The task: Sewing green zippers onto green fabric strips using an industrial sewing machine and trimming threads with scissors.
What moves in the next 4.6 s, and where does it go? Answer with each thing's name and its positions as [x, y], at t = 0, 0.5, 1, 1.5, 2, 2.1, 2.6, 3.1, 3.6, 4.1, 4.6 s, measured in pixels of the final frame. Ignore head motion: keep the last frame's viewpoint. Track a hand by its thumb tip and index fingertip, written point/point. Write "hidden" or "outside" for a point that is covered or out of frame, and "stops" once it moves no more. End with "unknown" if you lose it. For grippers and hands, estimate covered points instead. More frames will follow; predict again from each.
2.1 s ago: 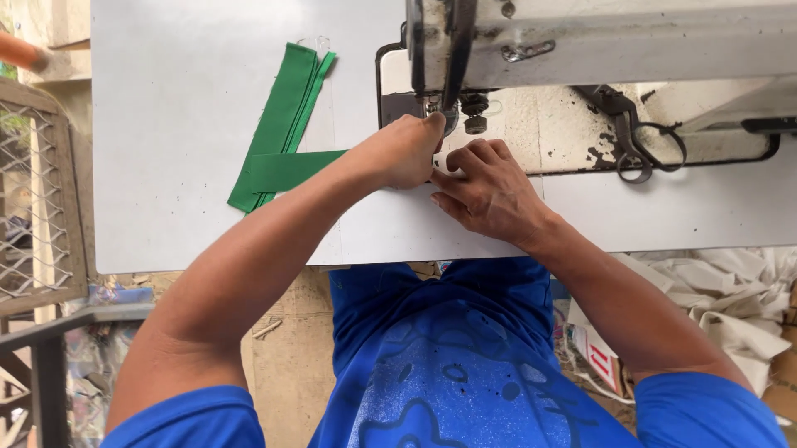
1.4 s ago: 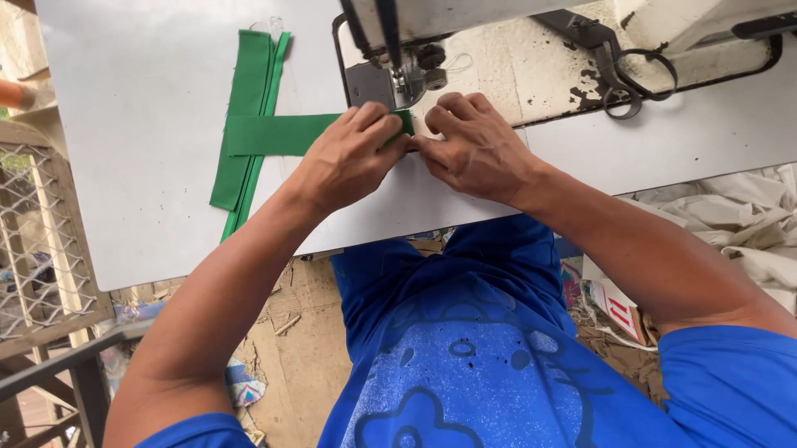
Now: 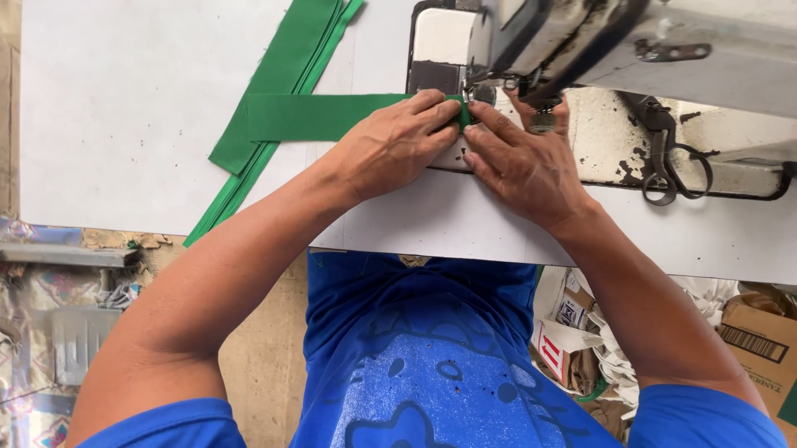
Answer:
green fabric strip: [354, 116] [352, 109] [357, 86] [355, 86] [355, 91] [355, 91] [355, 91] [351, 89] [349, 90] [350, 75] [351, 76]
green zipper with attached fabric: [276, 87] [276, 87] [276, 87] [276, 87] [245, 110] [192, 146] [409, 179] [417, 181] [386, 144] [378, 123] [373, 126]
left hand: [445, 132]/[447, 134] [444, 129]/[443, 127] [447, 112]/[449, 116] [447, 116]/[454, 114] [176, 40]/[166, 37] [114, 96]/[55, 57] [386, 132]/[403, 103] [446, 108]/[439, 106] [437, 117]/[441, 102] [437, 110]/[438, 117] [438, 118]/[439, 116]
right hand: [467, 155]/[469, 131] [468, 141]/[467, 126] [475, 136]/[472, 112] unknown

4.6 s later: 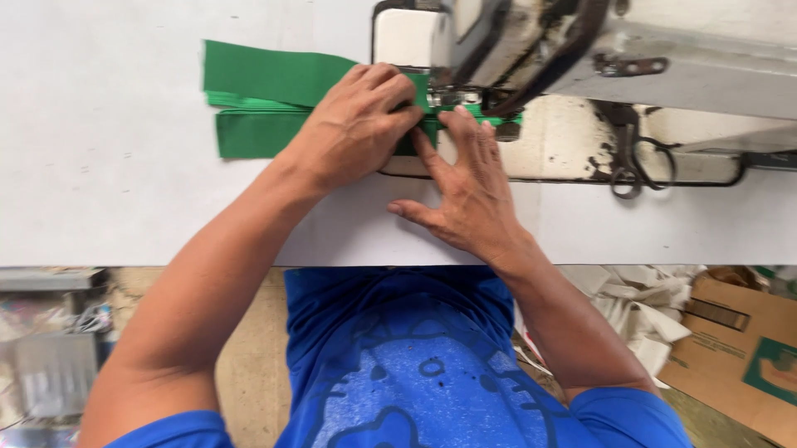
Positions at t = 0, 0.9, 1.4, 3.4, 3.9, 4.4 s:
green fabric strip: [316, 78] [298, 84] [301, 95] [401, 188] [407, 185] [418, 196]
green zipper with attached fabric: [342, 131] [345, 129] [311, 134] [456, 188] [459, 191] [453, 204]
left hand: [410, 120]/[411, 117] [405, 119]/[410, 120] [406, 119]/[403, 122] [442, 168]/[427, 145] [417, 212]/[383, 183] [433, 234]/[383, 135]
right hand: [391, 206]/[414, 128] [389, 207]/[415, 132] [390, 210]/[414, 133] [758, 158]/[787, 150] [450, 198]/[446, 190] [449, 130]/[445, 133]

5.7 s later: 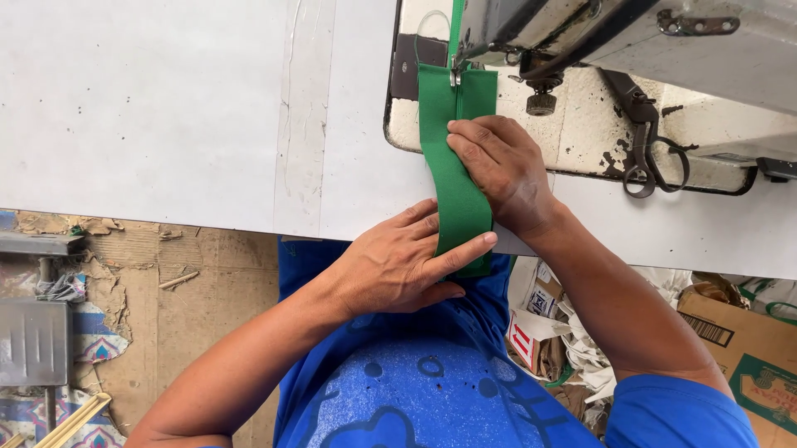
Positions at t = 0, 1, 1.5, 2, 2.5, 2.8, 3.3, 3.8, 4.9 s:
green fabric strip: [448, 172] [433, 159] [421, 130] [429, 146] [437, 154] [442, 145] [439, 138] [437, 145] [438, 85]
green zipper with attached fabric: [477, 156] [467, 153] [455, 123] [466, 134] [478, 141] [482, 136] [481, 133] [476, 137] [469, 87]
left hand: [464, 287]/[491, 239] [436, 125]/[408, 126] [437, 123]/[452, 125] [429, 242]/[434, 230] [446, 248]/[444, 241] [427, 229]/[415, 235] [456, 262]/[431, 241] [435, 153]/[427, 144] [428, 115]/[459, 103]
right hand: [459, 145]/[451, 138] [471, 153]/[441, 136] [449, 121]/[434, 92] [478, 140]/[467, 139] [465, 171]/[458, 165] [463, 173]/[456, 163] [451, 179]/[448, 173] [454, 186]/[445, 179] [455, 108]/[455, 112]

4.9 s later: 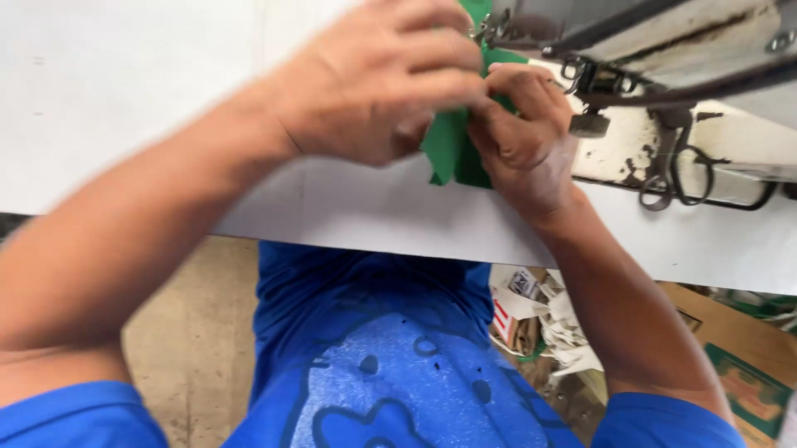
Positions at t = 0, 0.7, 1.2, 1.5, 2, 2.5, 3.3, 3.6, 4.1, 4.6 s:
green fabric strip: [455, 68] [460, 85] [454, 63] [453, 67] [462, 12] [452, 21] [471, 27] [471, 19] [466, 11] [467, 3]
green zipper with attached fabric: [494, 75] [513, 100] [501, 88] [500, 86] [495, 58] [494, 62] [491, 57] [496, 70] [502, 61] [495, 53]
left hand: [440, 108]/[480, 98] [468, 233]/[460, 168] [441, 180]/[453, 127] [442, 181]/[445, 140] [447, 118]/[450, 79] [451, 103]/[439, 104] [459, 86]/[468, 78] [456, 84]/[454, 85] [476, 69]/[462, 77] [473, 65]/[453, 69]
right hand: [472, 100]/[471, 102] [461, 154]/[467, 157] [457, 167]/[451, 157] [456, 166]/[450, 151] [467, 100]/[463, 91] [468, 111]/[464, 104] [490, 95]/[486, 76] [502, 119]/[509, 120] [485, 92]/[507, 111] [482, 92]/[484, 91]

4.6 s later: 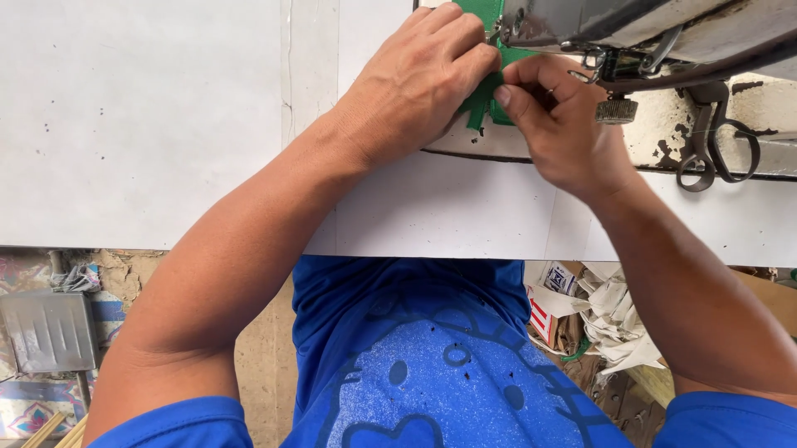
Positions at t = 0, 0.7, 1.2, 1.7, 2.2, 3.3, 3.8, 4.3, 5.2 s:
green fabric strip: [481, 10] [470, 25] [470, 35] [468, 35] [467, 34] [473, 41] [479, 27] [474, 15] [470, 17]
green zipper with attached fabric: [513, 53] [512, 59] [518, 68] [514, 66] [517, 60] [514, 74] [507, 59] stops
left hand: [493, 68]/[473, 75] [483, 72]/[464, 91] [467, 113]/[440, 130] [465, 106]/[447, 120] [475, 103]/[459, 113] [493, 99]/[463, 116] [468, 73]/[475, 66] [480, 71]/[478, 66] [486, 83]/[484, 75]
right hand: [503, 93]/[505, 92] [502, 86]/[498, 91] [514, 124]/[508, 107] [494, 120]/[493, 114] [487, 100]/[505, 122] [517, 103]/[525, 92] [475, 113]/[474, 109] [510, 77]/[510, 87] [499, 93]/[499, 94]

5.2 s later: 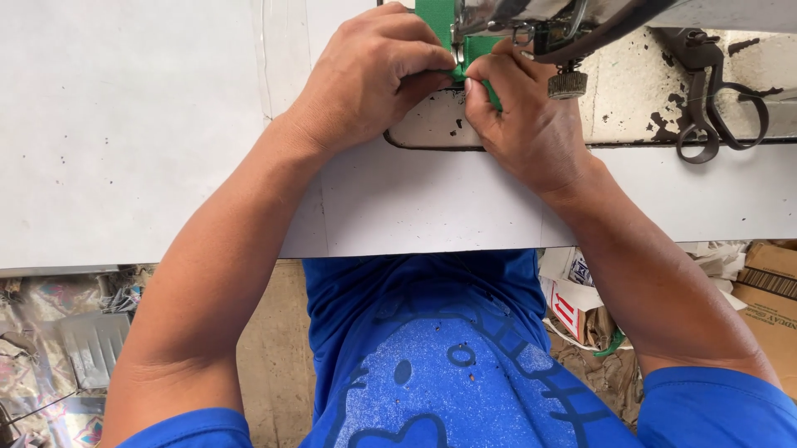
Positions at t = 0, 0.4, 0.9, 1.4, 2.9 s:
green zipper with attached fabric: [481, 47] [478, 47] [475, 50] [476, 50] [491, 66]
left hand: [456, 75]/[453, 67] [448, 69]/[448, 68] [448, 75]/[440, 78] [439, 58]/[434, 81] [430, 104]/[426, 116]
right hand: [474, 84]/[473, 84] [471, 74]/[468, 80] [473, 76]/[472, 89] [482, 75]/[482, 98] [626, 31]/[654, 98]

